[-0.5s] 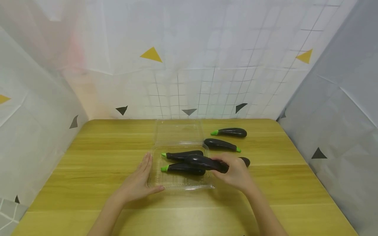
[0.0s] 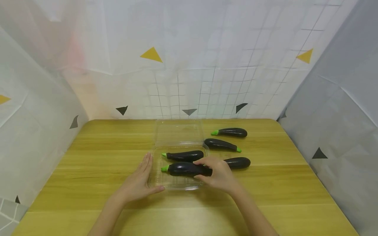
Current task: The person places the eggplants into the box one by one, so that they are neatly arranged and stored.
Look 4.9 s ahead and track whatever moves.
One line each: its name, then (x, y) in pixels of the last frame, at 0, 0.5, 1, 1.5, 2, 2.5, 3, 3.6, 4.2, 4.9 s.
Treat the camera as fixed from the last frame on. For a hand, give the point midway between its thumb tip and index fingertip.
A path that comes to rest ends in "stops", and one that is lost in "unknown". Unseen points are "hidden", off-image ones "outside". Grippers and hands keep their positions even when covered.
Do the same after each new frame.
dark purple eggplant: (190, 170) (183, 172) (181, 173) (180, 175) (181, 179) stops
right hand: (198, 171) (191, 174) (189, 174) (187, 176) (187, 179) (188, 179) (189, 176) (196, 175) (202, 172) (208, 169)

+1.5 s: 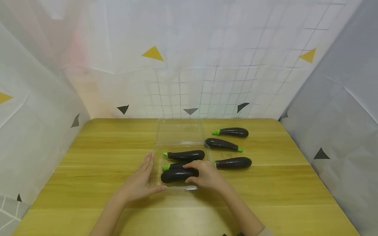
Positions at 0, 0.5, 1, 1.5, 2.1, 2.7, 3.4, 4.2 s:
right hand: (189, 176) (188, 179) (189, 179) (191, 176) (197, 174) (203, 172) (209, 169) (215, 168)

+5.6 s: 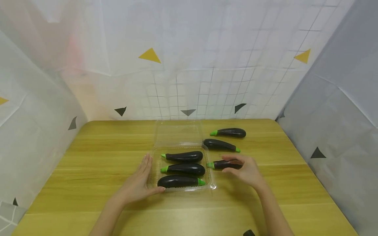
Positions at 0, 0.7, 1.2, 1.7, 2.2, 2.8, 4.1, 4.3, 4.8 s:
right hand: (226, 165) (231, 163) (234, 162) (238, 161) (239, 160) (240, 161) (240, 164) (241, 163) (243, 161)

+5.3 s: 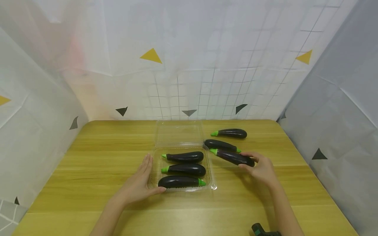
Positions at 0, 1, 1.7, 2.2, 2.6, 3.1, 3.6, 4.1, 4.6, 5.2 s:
dark purple eggplant: (233, 157) (228, 151) (221, 150) (217, 152) (215, 152) (210, 153) (204, 154) (199, 155) (195, 156) (190, 156)
right hand: (244, 160) (240, 155) (233, 153) (229, 154) (226, 154) (221, 155) (215, 155) (211, 157) (207, 157) (201, 157)

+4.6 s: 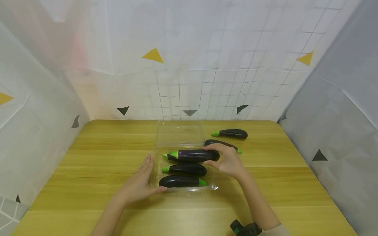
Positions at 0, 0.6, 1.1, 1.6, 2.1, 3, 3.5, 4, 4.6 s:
dark purple eggplant: (196, 155) (192, 156) (188, 156) (183, 157) stops
right hand: (208, 157) (202, 157) (198, 157) (193, 159) (195, 159) (197, 156) (206, 151) (218, 147) (226, 147)

